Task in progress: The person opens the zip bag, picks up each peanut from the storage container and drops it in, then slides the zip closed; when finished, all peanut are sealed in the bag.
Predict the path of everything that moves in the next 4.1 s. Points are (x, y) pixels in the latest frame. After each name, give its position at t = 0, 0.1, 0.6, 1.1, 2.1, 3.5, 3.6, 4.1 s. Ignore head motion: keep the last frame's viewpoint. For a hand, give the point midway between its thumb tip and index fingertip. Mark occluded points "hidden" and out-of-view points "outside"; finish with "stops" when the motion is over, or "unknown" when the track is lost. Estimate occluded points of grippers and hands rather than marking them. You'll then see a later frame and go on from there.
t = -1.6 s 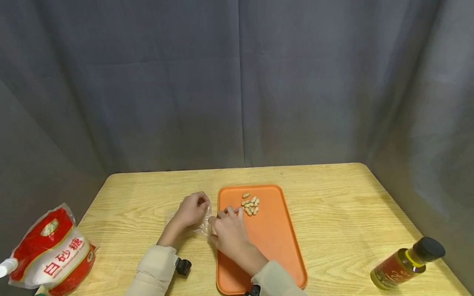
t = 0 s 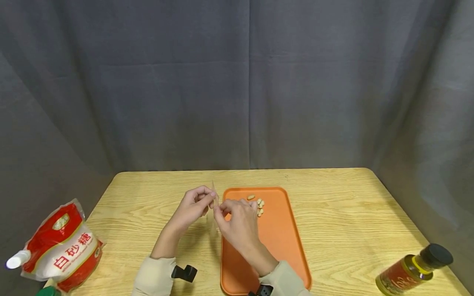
left hand: (219, 194) (218, 194) (218, 196) (211, 200) (224, 201) stops
right hand: (219, 206) (218, 204) (219, 198) (224, 200) (228, 201) (248, 215) (248, 215) (250, 211)

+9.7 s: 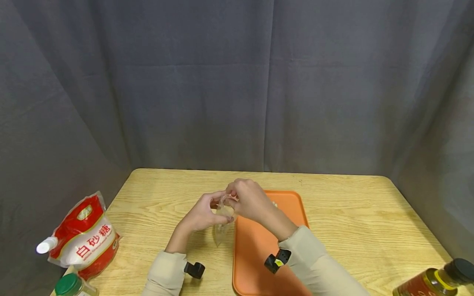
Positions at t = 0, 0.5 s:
right hand: (228, 195) (253, 198)

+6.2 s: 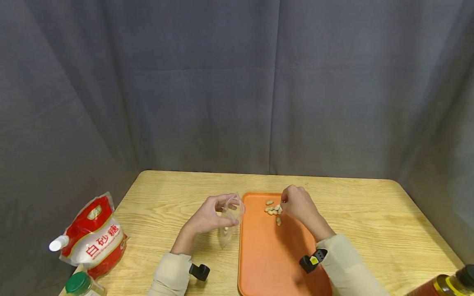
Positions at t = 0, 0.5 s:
peanut in shell: (283, 202) (265, 195)
right hand: (280, 201) (264, 192)

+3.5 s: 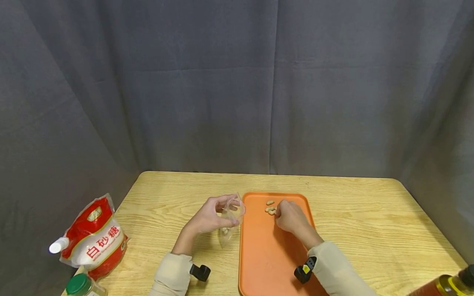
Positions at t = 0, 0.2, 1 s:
peanut in shell: (278, 219) (278, 218) (257, 197)
right hand: (279, 214) (279, 213) (261, 196)

